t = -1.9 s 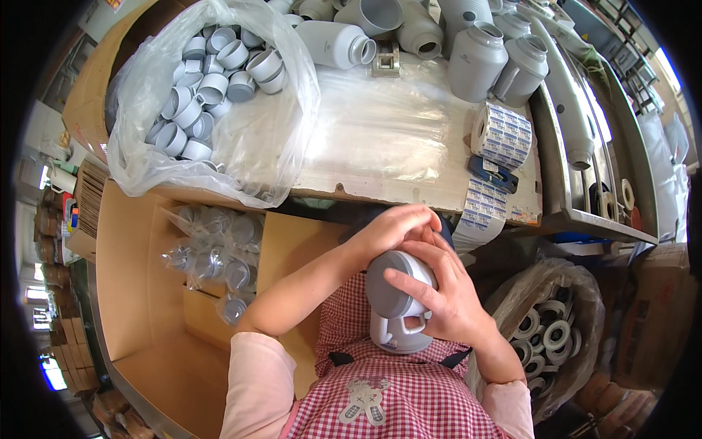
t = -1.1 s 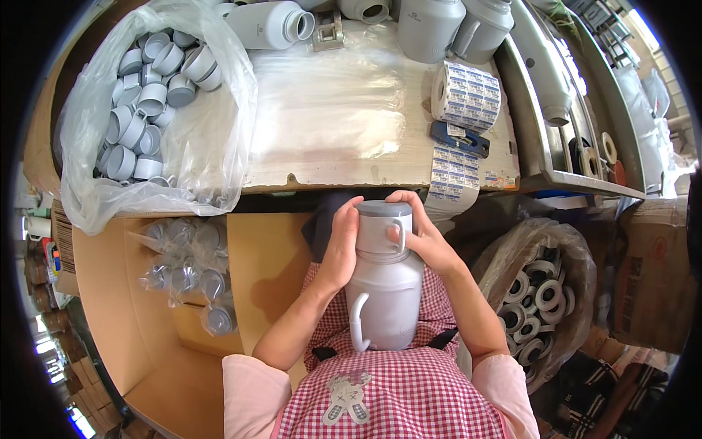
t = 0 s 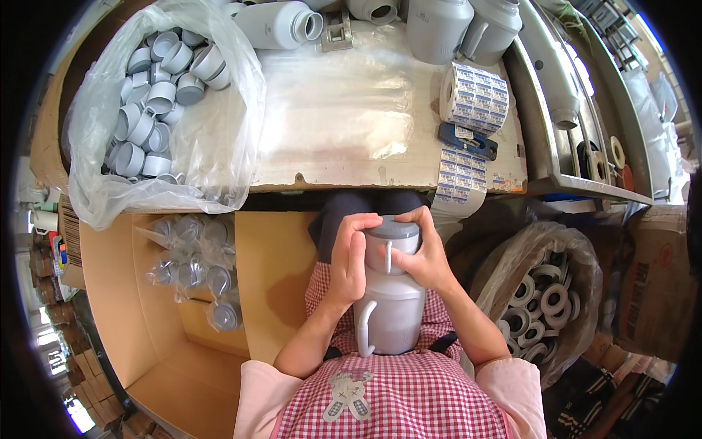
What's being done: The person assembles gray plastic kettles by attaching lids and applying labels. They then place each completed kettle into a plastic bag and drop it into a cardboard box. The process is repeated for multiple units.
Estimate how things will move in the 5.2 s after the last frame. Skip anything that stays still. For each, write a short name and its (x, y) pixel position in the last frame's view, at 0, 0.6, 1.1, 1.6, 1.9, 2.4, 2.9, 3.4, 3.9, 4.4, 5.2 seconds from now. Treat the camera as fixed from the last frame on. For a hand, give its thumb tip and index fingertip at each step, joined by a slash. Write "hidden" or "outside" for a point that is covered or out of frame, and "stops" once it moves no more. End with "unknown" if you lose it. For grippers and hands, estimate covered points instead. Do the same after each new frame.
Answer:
gray plastic kettle body: (391, 313) (382, 294) (378, 294) (378, 294) (378, 294) (378, 294) (357, 302) (195, 326) hidden hidden hidden
gray cup lid with handle: (393, 246) (379, 224) (374, 224) (374, 224) (374, 224) (374, 224) (275, 256) (185, 336) hidden hidden hidden
clear plastic bag: (342, 110) (349, 109) (350, 103) (383, 128) (374, 147) (349, 265) (339, 288) (186, 334) hidden hidden hidden
gray plastic kettle body: (559, 92) (559, 92) (559, 92) (559, 92) (559, 92) (559, 92) (559, 92) (559, 92) (559, 92) (567, 95) (589, 235)
left hand: (358, 233)/(376, 223) (337, 134)/(332, 131) (316, 101)/(320, 108) (332, 131)/(346, 132) (304, 163)/(313, 186) (337, 356)/(341, 353) (298, 324)/(312, 311) (211, 301)/(208, 299) (195, 275)/(194, 271) (269, 262)/(272, 254) (351, 227)/(363, 196)
right hand: (381, 251)/(401, 219) (389, 239)/(408, 193) (455, 226)/(445, 220) (416, 138)/(401, 137) (423, 163)/(419, 190) (420, 349)/(417, 346) (465, 306)/(462, 306) (462, 260)/(460, 263) (522, 227)/(525, 225) (562, 122)/(584, 126) (549, 299)/(560, 279)

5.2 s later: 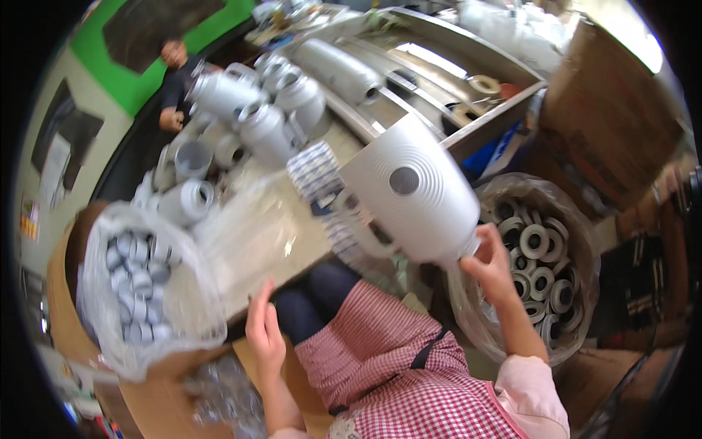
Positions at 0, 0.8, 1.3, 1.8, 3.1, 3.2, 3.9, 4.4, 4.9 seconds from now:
gray plastic kettle body: (415, 192) (320, 330) (301, 334) (294, 343) (312, 317) (312, 304) (334, 351) (311, 325) (289, 326)
small blue and white label: hidden (367, 242) (391, 251) (307, 322) hidden hidden hidden (343, 285) (328, 288)
gray plastic base ring: hidden hidden hidden hidden hidden hidden (500, 315) (390, 284) (337, 311)
left hand: (266, 306)/(265, 285) (272, 301)/(281, 326) (289, 329)/(290, 322) (294, 331)/(291, 325) (283, 365)/(276, 327) (286, 378)/(262, 336) (297, 317)/(298, 305) (237, 317)/(255, 305) (237, 327)/(251, 310)
right hand: (456, 259)/(462, 236) (369, 252)/(366, 239) (393, 255)/(392, 250) (312, 313)/(312, 312) (327, 273)/(324, 282) (345, 258)/(333, 273) (486, 321)/(512, 301) (394, 322)/(405, 244) (341, 358)/(328, 275)

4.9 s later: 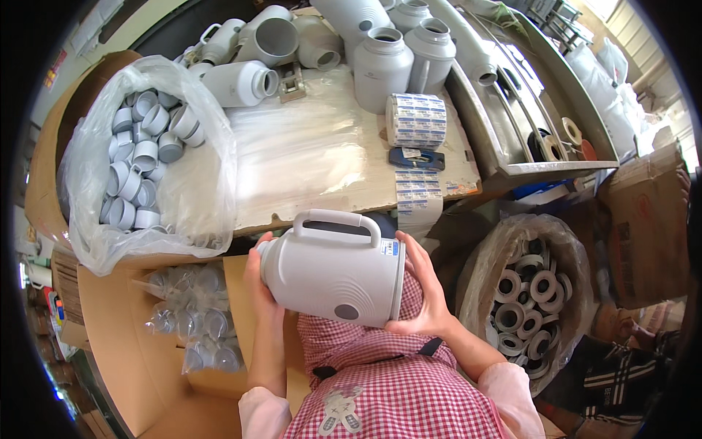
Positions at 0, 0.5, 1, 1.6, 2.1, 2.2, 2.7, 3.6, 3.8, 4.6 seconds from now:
gray plastic kettle body: (332, 277) (348, 276) (400, 300) (386, 323) (352, 301) (361, 313) (350, 293) (398, 324) (372, 301) (364, 308)
gray plastic base ring: (398, 281) (398, 285) (412, 320) (393, 330) (384, 337) (381, 354) (387, 351) (396, 346) (380, 340) hidden
gray cup lid with handle: (184, 122) (184, 122) (184, 122) (184, 122) (184, 122) (184, 122) (184, 122) (314, 212) (313, 213) (351, 248)
left hand: (251, 249)/(273, 234) (290, 247)/(305, 225) (357, 240)/(353, 207) (335, 252)/(331, 214) (304, 258)/(316, 228) (339, 270)/(354, 242) (185, 137)/(177, 125) (308, 219)/(319, 189) (299, 202)/(306, 182) (334, 232)/(344, 227)
right hand: (378, 332)/(405, 237) (372, 323)/(405, 249) (373, 371)/(388, 325) (364, 366)/(376, 333) (410, 288)/(405, 269) (403, 287)/(396, 257) (356, 267)/(353, 254) (329, 270)/(352, 194) (346, 221)/(336, 190) (359, 232)/(357, 226)

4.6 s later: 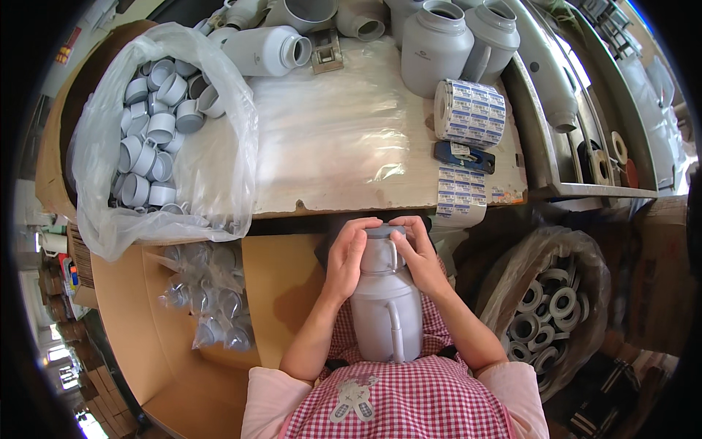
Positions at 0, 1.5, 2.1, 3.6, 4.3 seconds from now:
gray plastic kettle body: (386, 316) (388, 312) (388, 312) (200, 329) hidden
gray cup lid with handle: (382, 249) (386, 246) (386, 246) (188, 336) hidden
clear plastic bag: (340, 132) (313, 122) (373, 244) (193, 333) hidden
left hand: (365, 232)/(376, 226) (322, 154)/(321, 149) (328, 300)/(336, 313) (211, 307)/(209, 304) (258, 290)/(258, 283)
right hand: (392, 234)/(390, 224) (340, 110)/(342, 126) (425, 260)/(428, 272) (462, 286)/(462, 292) (549, 120)/(581, 121)

